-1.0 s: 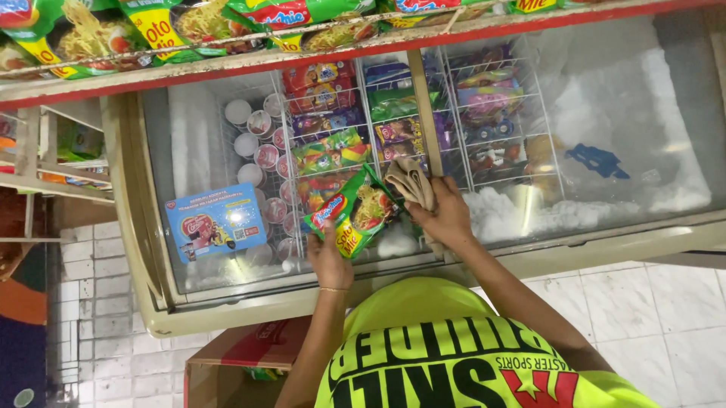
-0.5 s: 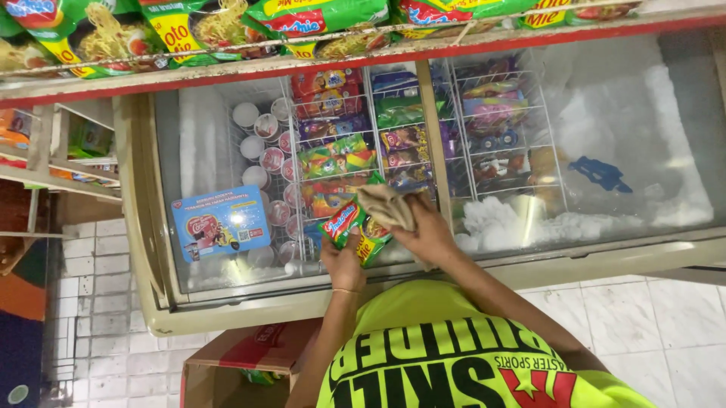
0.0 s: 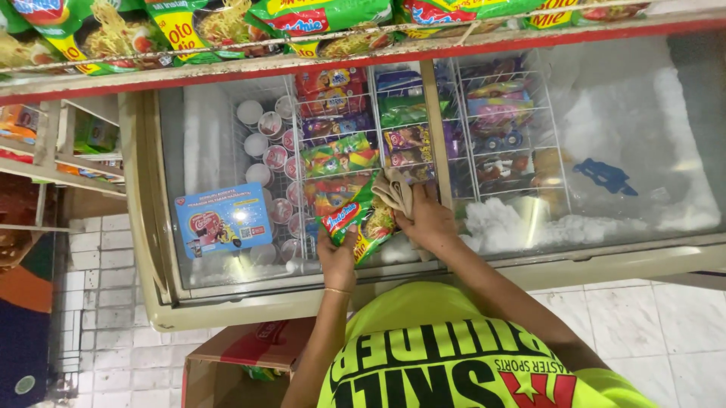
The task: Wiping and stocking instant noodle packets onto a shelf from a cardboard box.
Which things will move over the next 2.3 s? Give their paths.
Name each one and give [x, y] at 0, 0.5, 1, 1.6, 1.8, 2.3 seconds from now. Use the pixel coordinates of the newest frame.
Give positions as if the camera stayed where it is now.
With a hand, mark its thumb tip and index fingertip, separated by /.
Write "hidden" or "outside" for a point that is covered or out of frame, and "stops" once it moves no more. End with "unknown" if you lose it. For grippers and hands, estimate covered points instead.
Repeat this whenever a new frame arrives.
green instant noodle packet: [362, 222] [354, 216] [377, 227] [373, 233] [369, 225] [379, 223]
beige wiping cloth: [394, 193] [420, 188] [424, 172] [450, 199] [442, 203] [427, 213]
left hand: [356, 223]/[339, 219] [344, 222]/[323, 215] [370, 245]/[345, 220] [359, 244]/[339, 220] [352, 238]/[338, 217] [363, 224]/[350, 206]
right hand: [396, 213]/[414, 191] [412, 212]/[421, 181] [417, 205]/[416, 188] [416, 222]/[432, 168] [417, 204]/[414, 180] [425, 226]/[428, 198]

